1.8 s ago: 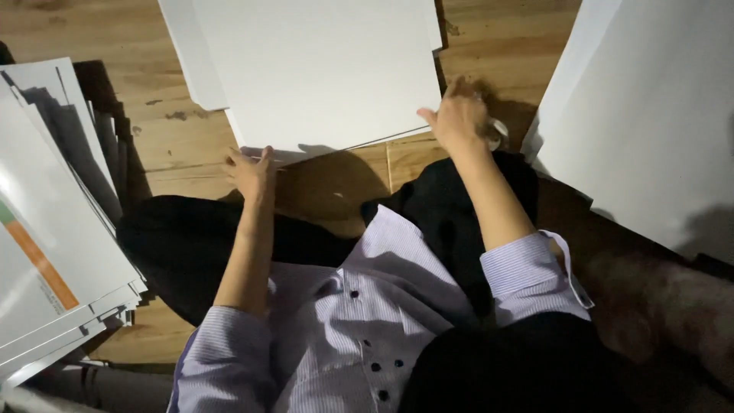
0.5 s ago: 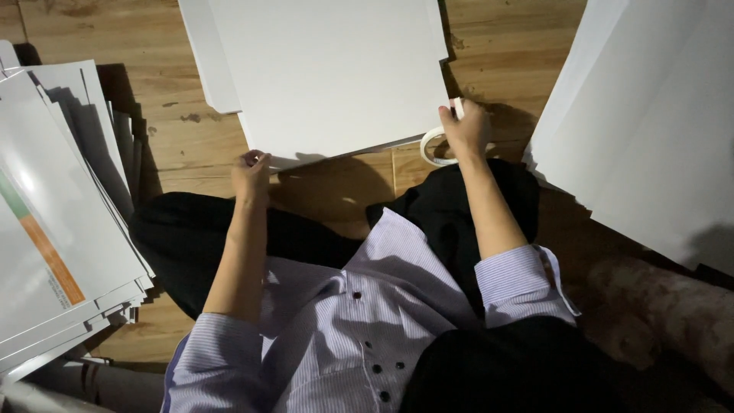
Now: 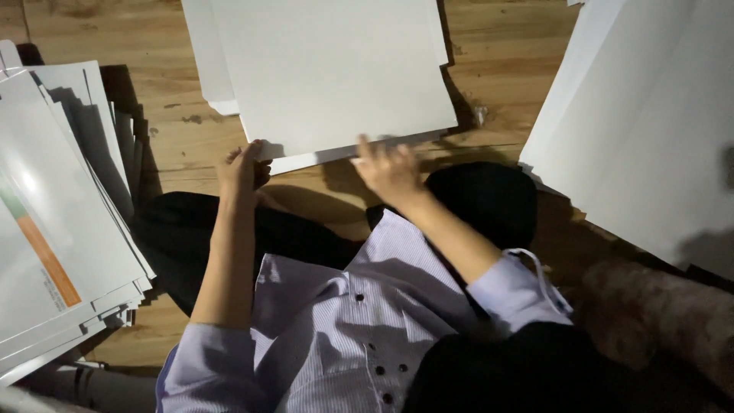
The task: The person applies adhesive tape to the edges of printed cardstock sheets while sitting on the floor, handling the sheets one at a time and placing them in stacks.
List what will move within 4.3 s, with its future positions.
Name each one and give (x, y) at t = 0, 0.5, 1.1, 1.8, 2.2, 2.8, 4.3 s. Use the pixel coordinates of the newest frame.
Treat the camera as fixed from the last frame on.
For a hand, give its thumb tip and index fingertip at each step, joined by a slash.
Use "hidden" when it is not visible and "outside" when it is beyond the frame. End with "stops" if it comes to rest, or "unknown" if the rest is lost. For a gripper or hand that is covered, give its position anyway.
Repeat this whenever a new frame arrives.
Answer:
white tape roll: (431, 165) (405, 216) (486, 40) (346, 159) (346, 171) (329, 148) (343, 176)
cardstock sheet with colourful printed stripe: (333, 60) (213, 81) (310, 61) (141, 158) (74, 197) (95, 213) (95, 213)
left hand: (259, 142)/(260, 153) (252, 146)/(288, 137) (213, 111)/(233, 107) unknown
right hand: (358, 158)/(357, 133) (380, 165)/(376, 165) outside (325, 142)/(330, 140) (326, 151)/(330, 154) (317, 139)/(318, 137) (321, 153)/(323, 153)

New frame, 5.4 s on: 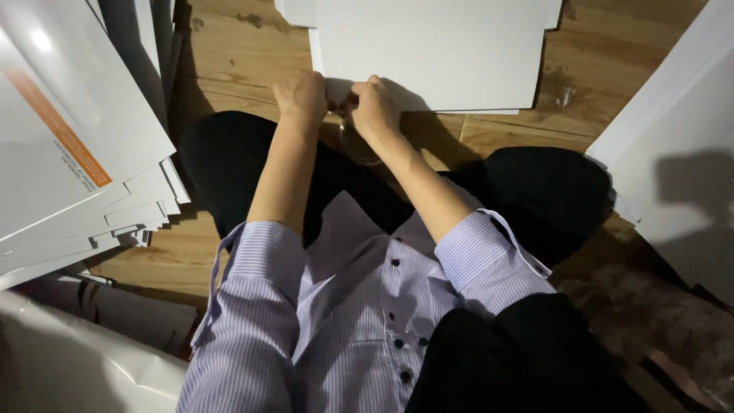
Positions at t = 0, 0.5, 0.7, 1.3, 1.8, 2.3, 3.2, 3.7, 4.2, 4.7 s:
white tape roll: (361, 140) (427, 131) (459, 127) (572, 131) (567, 138) (563, 131) (530, 114) (533, 97) stops
left hand: (314, 100)/(313, 95) (316, 97)/(315, 93) (317, 96)/(315, 92) (321, 110)/(303, 101) (320, 111)/(301, 104) (310, 101)/(296, 94) (327, 76)/(316, 51) (398, 116)/(395, 77) (397, 119)/(369, 69) (335, 113)/(308, 72)
right hand: (363, 106)/(353, 101) (374, 105)/(380, 99) (430, 109)/(435, 110) (552, 108)/(550, 113) (545, 109)/(544, 113) (549, 103)/(543, 102) (521, 87)/(523, 97) (508, 63)/(508, 68) (513, 63)/(514, 68) (509, 71)/(514, 71)

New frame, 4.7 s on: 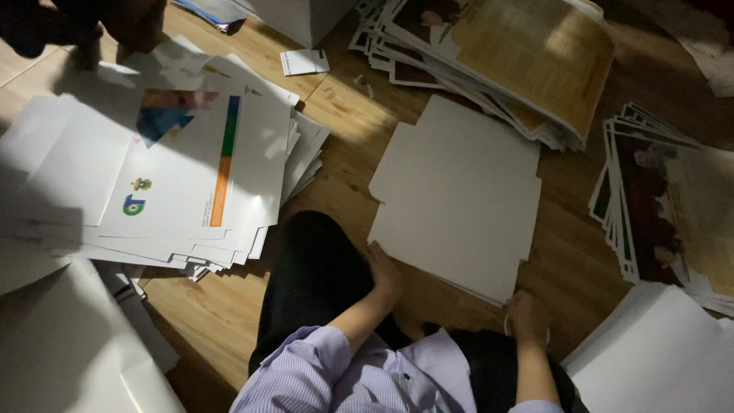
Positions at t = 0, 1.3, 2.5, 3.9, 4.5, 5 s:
left hand: (385, 277)/(380, 247) (389, 269)/(378, 251) outside outside outside (178, 109)/(158, 89)

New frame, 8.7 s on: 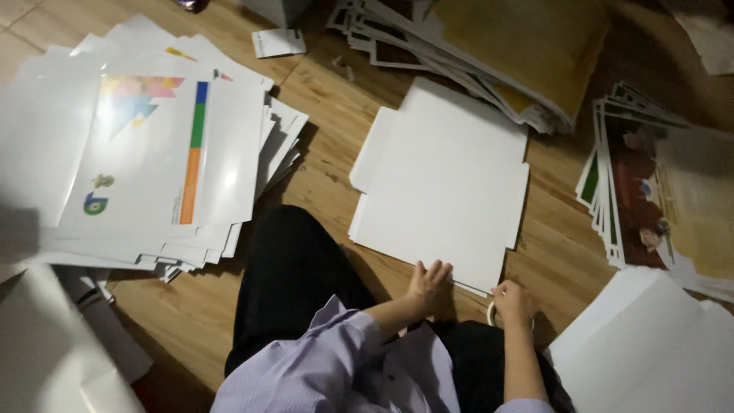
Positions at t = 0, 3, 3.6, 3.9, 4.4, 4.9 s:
white tape roll: (508, 317) (523, 315) (513, 326) (507, 330) (520, 325) (527, 327)
left hand: (449, 295)/(453, 276) (354, 141)/(348, 136) (460, 313)/(477, 295) (465, 309)/(471, 295) (476, 313)/(471, 294) (469, 323)/(468, 298)
right hand: (496, 290)/(496, 293) (505, 291)/(509, 297) (502, 296)/(503, 297) (500, 304)/(498, 299) (490, 301)/(488, 301) (536, 291)/(543, 303)

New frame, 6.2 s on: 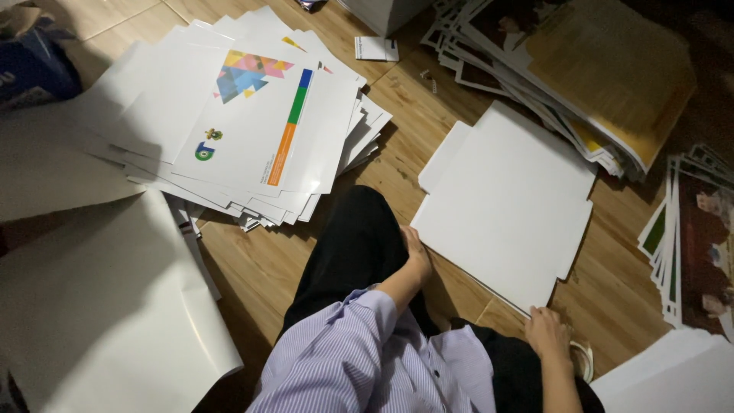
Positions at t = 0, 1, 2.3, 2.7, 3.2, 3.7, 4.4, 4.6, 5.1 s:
white die-cut cardstock sheet: (513, 204) (513, 204) (513, 204) (513, 204) (513, 204) (513, 204) (513, 204) (503, 220) (506, 218)
left hand: (415, 257)/(411, 240) (441, 261)/(437, 222) (440, 260)/(446, 224) (440, 261)/(444, 226) (431, 266)/(437, 240) (437, 288)/(448, 269) (425, 259)/(401, 228) (417, 246)/(400, 229) (439, 265)/(430, 259)
right hand: (527, 319)/(531, 312) (526, 316)/(532, 314) (522, 313)/(531, 308) (521, 313)/(530, 307) (519, 311)/(527, 305) (527, 322)/(533, 318) (522, 323)/(535, 325) (533, 326)/(537, 326) (546, 319)/(550, 324)

